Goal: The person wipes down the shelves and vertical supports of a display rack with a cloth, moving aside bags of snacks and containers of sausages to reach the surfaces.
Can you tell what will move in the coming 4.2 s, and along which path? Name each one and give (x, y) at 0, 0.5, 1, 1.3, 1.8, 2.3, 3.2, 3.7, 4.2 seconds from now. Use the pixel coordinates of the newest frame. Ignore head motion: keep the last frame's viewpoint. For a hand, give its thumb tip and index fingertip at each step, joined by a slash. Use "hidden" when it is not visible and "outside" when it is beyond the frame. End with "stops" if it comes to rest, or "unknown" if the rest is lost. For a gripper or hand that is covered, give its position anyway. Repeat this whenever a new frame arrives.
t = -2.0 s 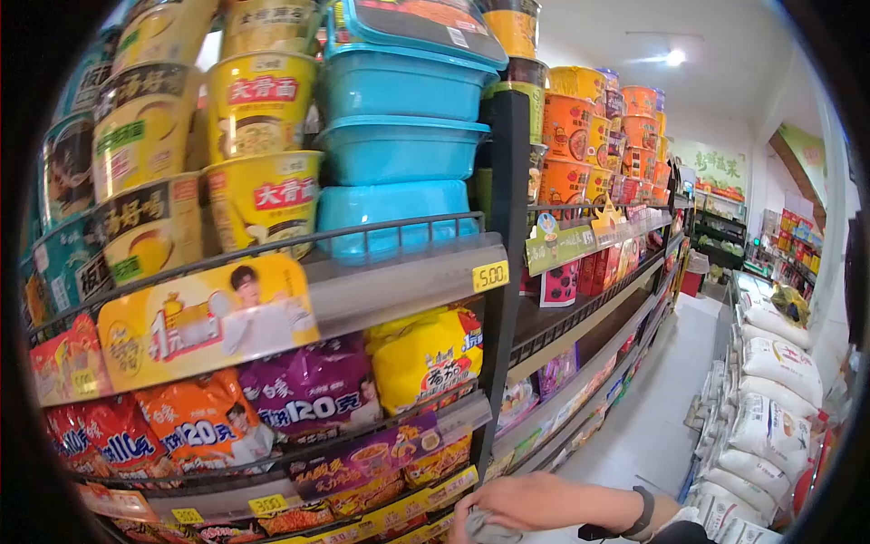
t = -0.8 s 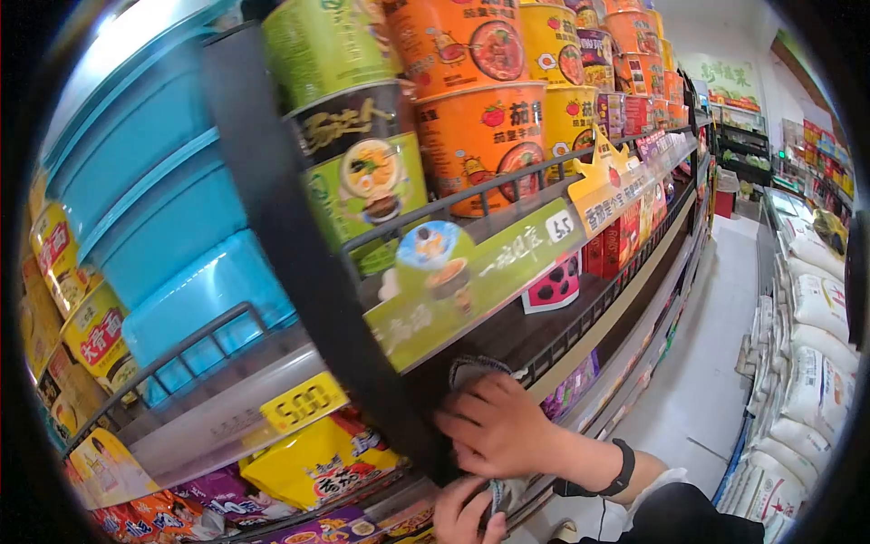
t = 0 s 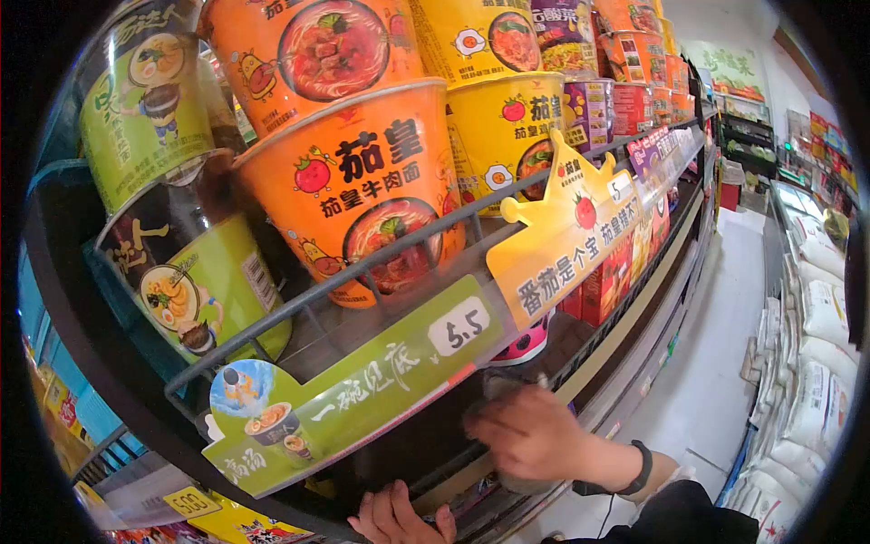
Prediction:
gray cleaning cloth: (503, 397) (553, 427) (537, 457) (499, 484) (450, 501) (562, 427) (568, 422) (498, 499) (365, 486)
left hand: (446, 502)/(397, 479) (441, 503)/(398, 485) (448, 504)/(409, 484) (442, 504)/(407, 483) (430, 507)/(404, 483) (429, 503)/(403, 481) (439, 506)/(404, 482) (428, 533)/(401, 509) outside
right hand: (497, 452)/(472, 424) (556, 389)/(544, 369) (542, 401)/(534, 389) (498, 440)/(486, 426) (452, 480)/(427, 462) (564, 379)/(557, 354) (577, 365)/(570, 345) (493, 449)/(479, 425) (368, 531)/(343, 514)

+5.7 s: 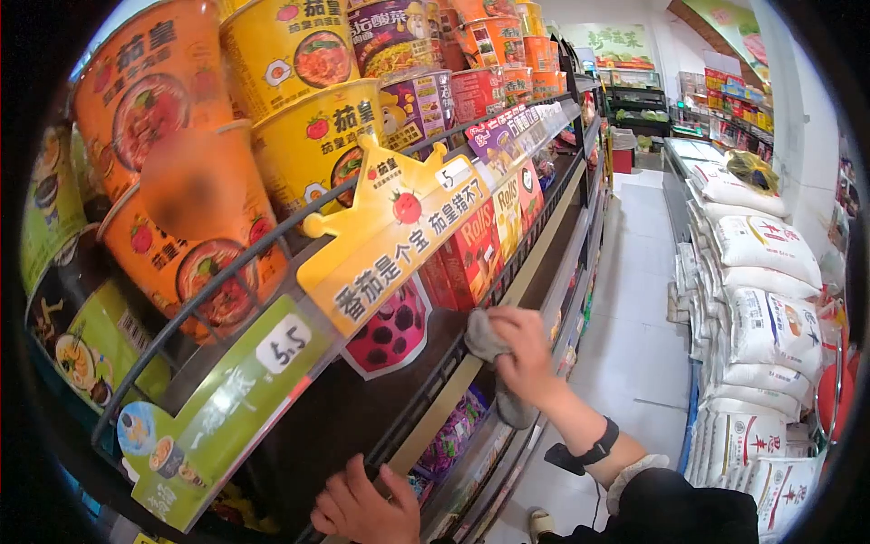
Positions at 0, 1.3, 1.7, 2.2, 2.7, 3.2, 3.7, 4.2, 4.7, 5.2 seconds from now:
gray cleaning cloth: (498, 364) hidden (518, 437) (537, 359) (562, 320) (572, 305) (562, 270) (562, 250) (570, 291) (572, 290)
right hand: (502, 352)/(494, 326) (442, 422)/(417, 397) (465, 396)/(437, 376) (517, 317)/(498, 286) (538, 267)/(526, 242) (549, 245)/(537, 222) (566, 215)/(558, 190) (554, 213)/(540, 197) (543, 241)/(532, 219) (543, 237)/(536, 217)

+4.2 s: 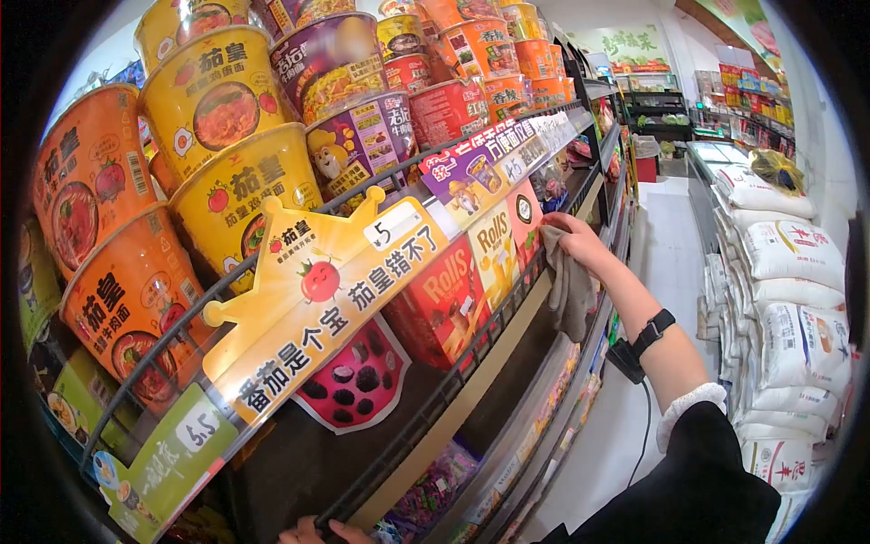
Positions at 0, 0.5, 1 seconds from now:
gray cleaning cloth: (570, 286) (573, 339) (576, 337)
right hand: (560, 243)/(544, 225) (543, 280)/(529, 256) (544, 274)/(533, 252)

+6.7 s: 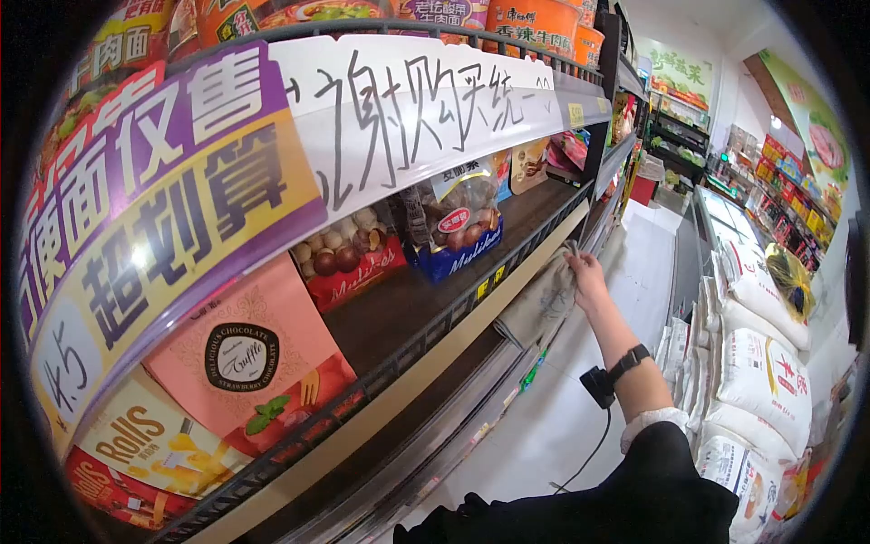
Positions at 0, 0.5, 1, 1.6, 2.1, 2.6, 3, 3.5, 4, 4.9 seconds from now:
gray cleaning cloth: hidden (525, 312) (513, 327) (453, 398) (458, 389) (431, 415) (402, 445) (307, 517) (276, 535) (285, 522)

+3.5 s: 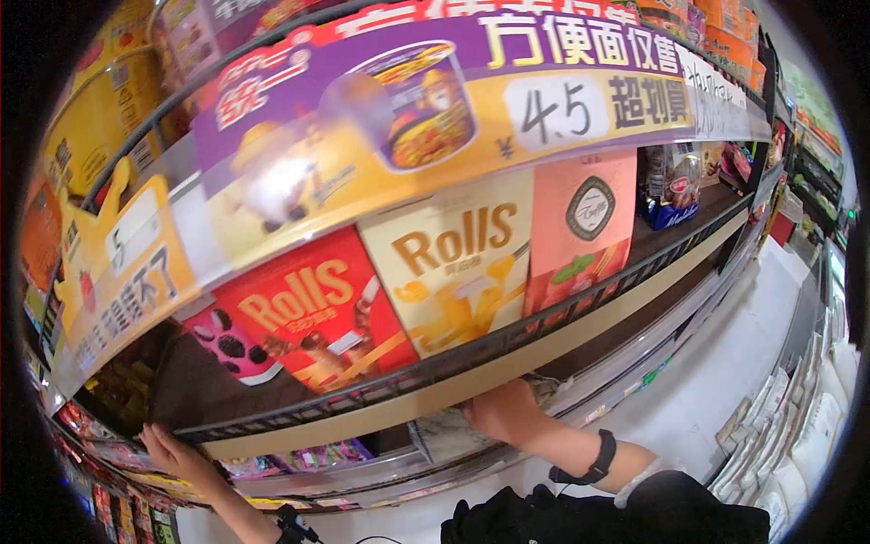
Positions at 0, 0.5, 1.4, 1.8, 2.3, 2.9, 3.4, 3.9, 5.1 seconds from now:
gray cleaning cloth: (455, 428) (412, 440) (428, 429) (474, 426) (450, 442) (436, 462) (514, 419) (518, 404) (297, 499)
left hand: (153, 427)/(144, 421) (157, 423)/(166, 433) (163, 423)/(172, 433) (166, 423)/(174, 427) (167, 423)/(176, 430) (167, 429)/(177, 431) (167, 427)/(174, 426) (495, 465)/(512, 445) (276, 503)/(270, 494)
right hand: (474, 407)/(475, 389) (421, 419)/(432, 407) (443, 416)/(424, 408) (509, 405)/(490, 379) (474, 444)/(457, 428) (452, 462)/(437, 458) (526, 422)/(525, 415) (518, 425)/(519, 409) (321, 502)/(319, 491)

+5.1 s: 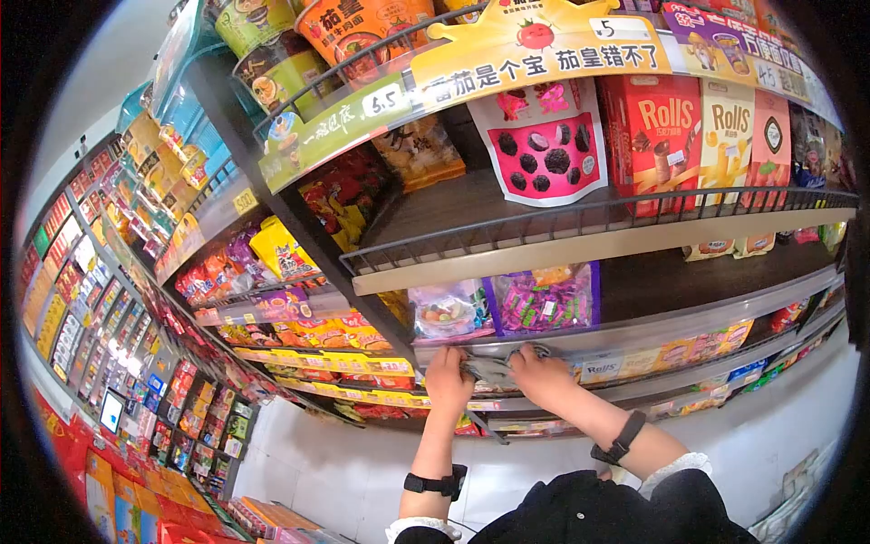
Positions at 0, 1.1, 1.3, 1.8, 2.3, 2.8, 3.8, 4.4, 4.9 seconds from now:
gray cleaning cloth: (492, 369) (530, 372) (557, 364) (655, 344) (697, 351) (597, 371) (443, 375) (446, 372) (535, 371)
left hand: (463, 373)/(463, 360) (504, 376)/(507, 359) (530, 380)/(530, 358) (617, 373)/(629, 349) (677, 372)/(681, 351) (576, 387)/(573, 369) (420, 382)/(427, 367) (426, 370)/(433, 360) (513, 370)/(511, 363)
right hand: (518, 374)/(521, 362) (537, 377)/(547, 366) (576, 365)/(583, 351) (672, 342)/(682, 323) (709, 340)/(714, 330) (617, 352)/(625, 337) (457, 375)/(461, 358) (459, 370)/(466, 356) (551, 364)/(558, 351)

